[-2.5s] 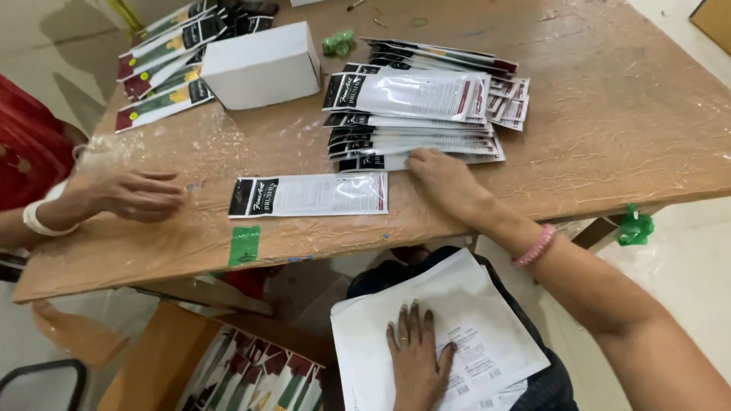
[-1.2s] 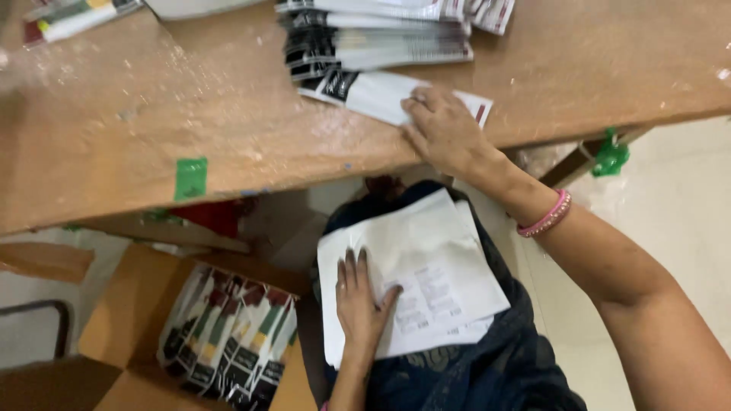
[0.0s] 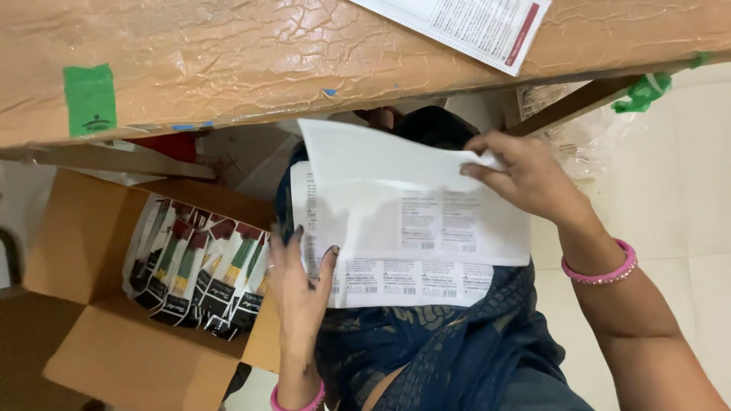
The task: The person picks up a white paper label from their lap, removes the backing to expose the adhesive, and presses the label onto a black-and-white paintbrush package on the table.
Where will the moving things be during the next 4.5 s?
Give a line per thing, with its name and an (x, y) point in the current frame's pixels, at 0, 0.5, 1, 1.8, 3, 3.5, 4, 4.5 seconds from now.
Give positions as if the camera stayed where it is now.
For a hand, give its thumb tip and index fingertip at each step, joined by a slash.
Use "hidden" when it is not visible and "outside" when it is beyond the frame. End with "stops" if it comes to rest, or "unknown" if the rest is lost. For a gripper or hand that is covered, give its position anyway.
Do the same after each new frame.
black-and-white paintbrush package: (445, 18) (445, 18) (445, 18) (445, 18) (445, 18) (399, 37) (405, 69) (416, 68)
mostly empty white label backing sheet: (413, 196) (367, 204) (379, 245) (392, 248) (417, 303) stops
white printed label: (459, 220) (431, 232) (434, 289) (449, 308) (421, 257) (324, 218) (296, 172) (346, 143)
white printed label: (419, 219) (384, 231) (394, 291) (406, 305) (433, 323) stops
left hand: (336, 256)/(300, 226) (305, 249)/(256, 218) (308, 261)/(324, 240) (308, 259)/(325, 245) (351, 272)/(317, 219) (302, 223)/(302, 212) (280, 204)/(267, 172) (325, 176)/(318, 141)
right hand: (465, 169)/(471, 152) (451, 180)/(439, 165) (388, 264)/(374, 238) (415, 291)/(411, 284) (429, 271)/(415, 236) (409, 96)/(396, 41) (427, 114)/(409, 70) (420, 138)/(416, 132)

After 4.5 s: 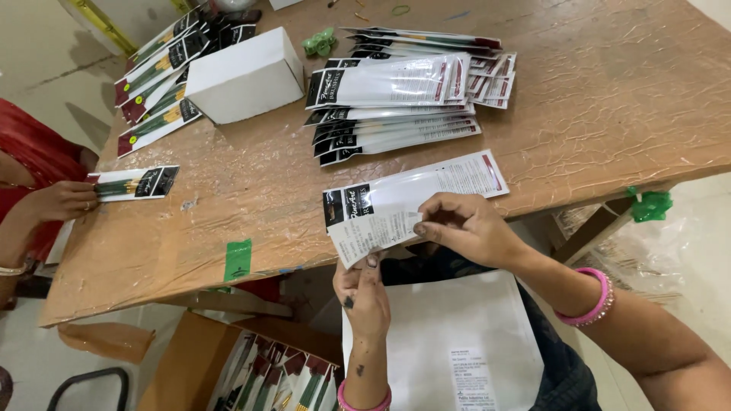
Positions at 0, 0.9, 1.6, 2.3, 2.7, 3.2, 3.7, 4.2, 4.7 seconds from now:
white printed label: (375, 233) (399, 202) (401, 198) (398, 198) (400, 199) (402, 197) (401, 199) (415, 199) (402, 191)
left hand: (369, 261)/(363, 240) (370, 214)/(364, 210) (370, 212)/(344, 194) (371, 213)/(348, 196) (372, 212)/(348, 198) (372, 212)/(349, 198) (385, 204)/(360, 191) (385, 207)/(378, 189) (385, 285)/(345, 257)
right hand: (422, 230)/(421, 227) (439, 201)/(439, 189) (436, 204)/(437, 196) (434, 205)/(437, 199) (434, 206)/(438, 199) (435, 205)/(437, 199) (429, 203)/(444, 199) (429, 195)/(433, 174) (468, 218)/(463, 175)

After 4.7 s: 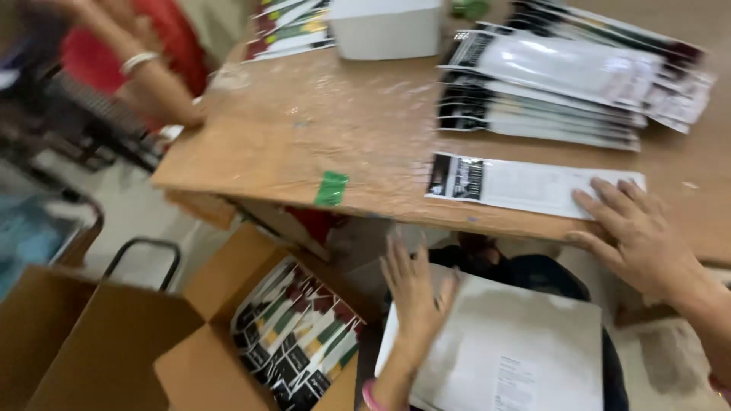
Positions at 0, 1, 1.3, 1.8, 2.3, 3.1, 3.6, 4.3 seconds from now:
black-and-white paintbrush package: (535, 187) (256, 115) stops
black-and-white paintbrush package: (537, 131) (520, 167) (516, 192) stops
mostly empty white label backing sheet: (497, 348) (482, 344) (479, 337) (478, 312) (542, 354) (528, 365) (559, 347) (582, 303)
white printed label: (525, 186) (354, 173) (354, 173) (354, 173) hidden hidden hidden hidden
white printed label: (516, 385) (516, 385) (516, 385) (470, 352) (531, 378) (506, 340) (507, 342) outside
left hand: (455, 276)/(422, 236) (454, 321)/(410, 279) (437, 318)/(407, 283) (423, 309)/(401, 278) (507, 376)/(496, 326) (497, 344)/(484, 348) (501, 341)/(489, 349) (507, 313)/(500, 300)
right hand: (567, 236)/(577, 189) (553, 191)/(536, 176) (530, 283)/(521, 272) (535, 327)/(526, 304) (553, 301)/(544, 290) (521, 352)/(513, 328) (529, 360)/(522, 347) outside

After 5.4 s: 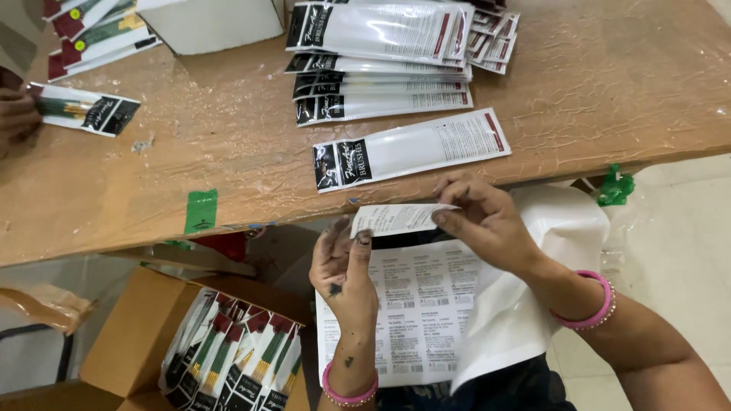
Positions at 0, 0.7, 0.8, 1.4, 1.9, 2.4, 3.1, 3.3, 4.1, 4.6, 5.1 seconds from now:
black-and-white paintbrush package: (411, 150) (411, 150) (411, 150) (403, 156) (394, 158) (392, 159) (392, 163) (396, 164) (397, 163) (398, 161) (413, 164)
white printed label: (400, 218) (413, 199) (403, 189) (395, 153) (399, 165) (398, 166) (399, 167) (397, 169) (397, 167) (394, 167) (400, 169)
left hand: (363, 238)/(347, 221) (378, 209)/(371, 197) (374, 195)/(366, 186) (365, 158)/(360, 160) (368, 167)/(363, 167) (367, 168)/(362, 167) (368, 169)/(362, 169) (368, 170)/(362, 168) (368, 168)/(361, 168) (372, 167)/(362, 170) (367, 164)/(350, 160)
right hand: (440, 226)/(440, 211) (461, 189)/(458, 181) (456, 176)/(454, 170) (429, 142)/(433, 113) (431, 154)/(441, 114) (428, 157)/(440, 121) (430, 158)/(441, 125) (429, 158)/(440, 126) (426, 158)/(436, 131) (421, 160)/(433, 138) (428, 144)/(440, 119)

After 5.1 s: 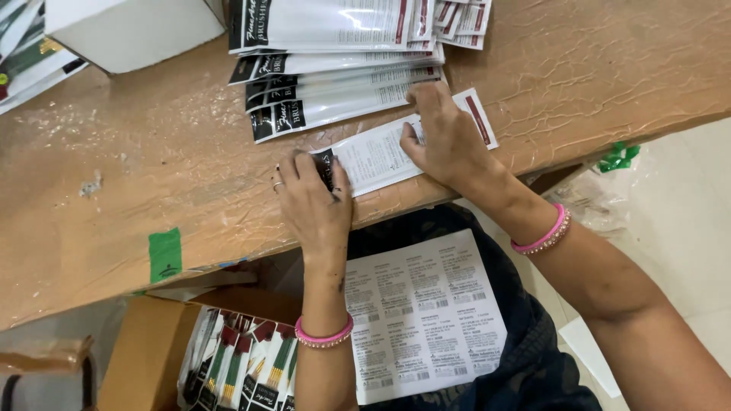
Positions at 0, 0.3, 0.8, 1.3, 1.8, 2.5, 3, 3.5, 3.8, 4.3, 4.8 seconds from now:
black-and-white paintbrush package: (388, 151) (361, 182) (286, 249) outside stops
black-and-white paintbrush package: (346, 106) (346, 106) (346, 106) (346, 106) (334, 105) (344, 166) stops
black-and-white paintbrush package: (343, 87) (343, 87) (343, 87) (343, 87) (324, 89) (336, 133) stops
full sheet of printed labels: (413, 317) (413, 317) (402, 304) (406, 286) (406, 294) (392, 305) (392, 303) (373, 293) (376, 296) (378, 312) (353, 319)
white printed label: (375, 156) (373, 152) (387, 168) (199, 181) (199, 181) hidden hidden hidden hidden hidden hidden
white printed label: hidden hidden hidden hidden hidden (311, 293) (311, 293) (289, 308) (291, 308) (300, 322) (277, 319)
left hand: (333, 163)/(312, 161) (362, 163)/(348, 132) (312, 301)/(273, 292) (340, 301)/(308, 294) (335, 297)/(306, 290) (353, 308)/(310, 284) (324, 314)/(301, 298) (296, 324)/(291, 324) (286, 328)/(283, 325) (312, 324)/(298, 312) (309, 324)/(278, 296)
right hand: (402, 128)/(412, 96) (391, 144)/(383, 122) (459, 200)/(437, 176) (284, 173)/(273, 119) (354, 104)/(331, 86) (400, 269)/(388, 250) (377, 272)/(362, 242) (415, 244)/(418, 189) (419, 228)/(420, 189) (326, 298)/(310, 286) (316, 310)/(300, 300)

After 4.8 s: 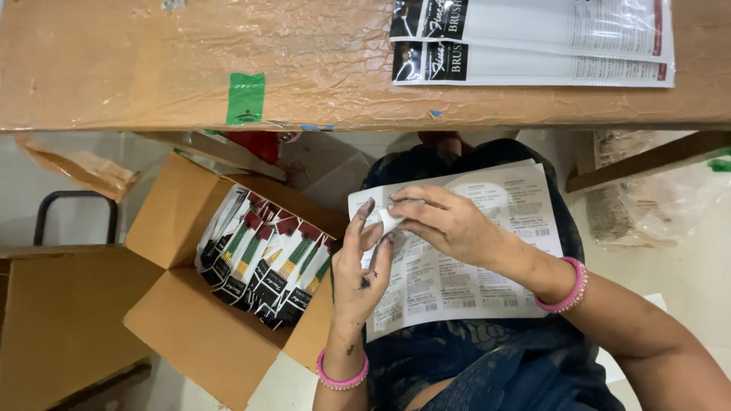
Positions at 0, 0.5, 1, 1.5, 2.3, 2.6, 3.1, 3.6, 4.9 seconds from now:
black-and-white paintbrush package: (532, 69) (532, 69) (532, 69) (532, 69) (532, 69) (532, 69) (532, 69) (532, 69) (505, 110)
full sheet of printed labels: (457, 249) (454, 248) (449, 259) (465, 282) stops
white printed label: (386, 219) (385, 221) (415, 242) (447, 264) (474, 186) (496, 176) (530, 108) (523, 111) (507, 117)
left hand: (385, 243)/(366, 203) (378, 236)/(365, 203) (356, 228)/(341, 216) (425, 261)/(421, 237) (426, 218)/(417, 188) (437, 210)/(414, 173) (444, 128)/(436, 115) (445, 120)/(432, 111) (439, 130)/(397, 64)
right hand: (403, 229)/(393, 213) (408, 241)/(400, 231) (473, 291)/(470, 292) (484, 196)/(492, 150) (522, 218)/(520, 186) (538, 175)/(544, 153) (561, 115)/(559, 108) (555, 117)/(554, 111) (540, 127)/(571, 91)

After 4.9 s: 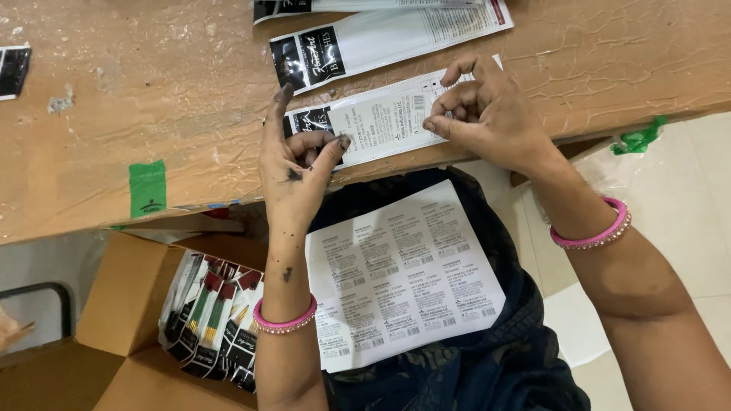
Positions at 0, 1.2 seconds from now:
left hand: (339, 143)/(284, 88) (341, 140)/(312, 113)
right hand: (434, 122)/(451, 83) (432, 121)/(449, 100)

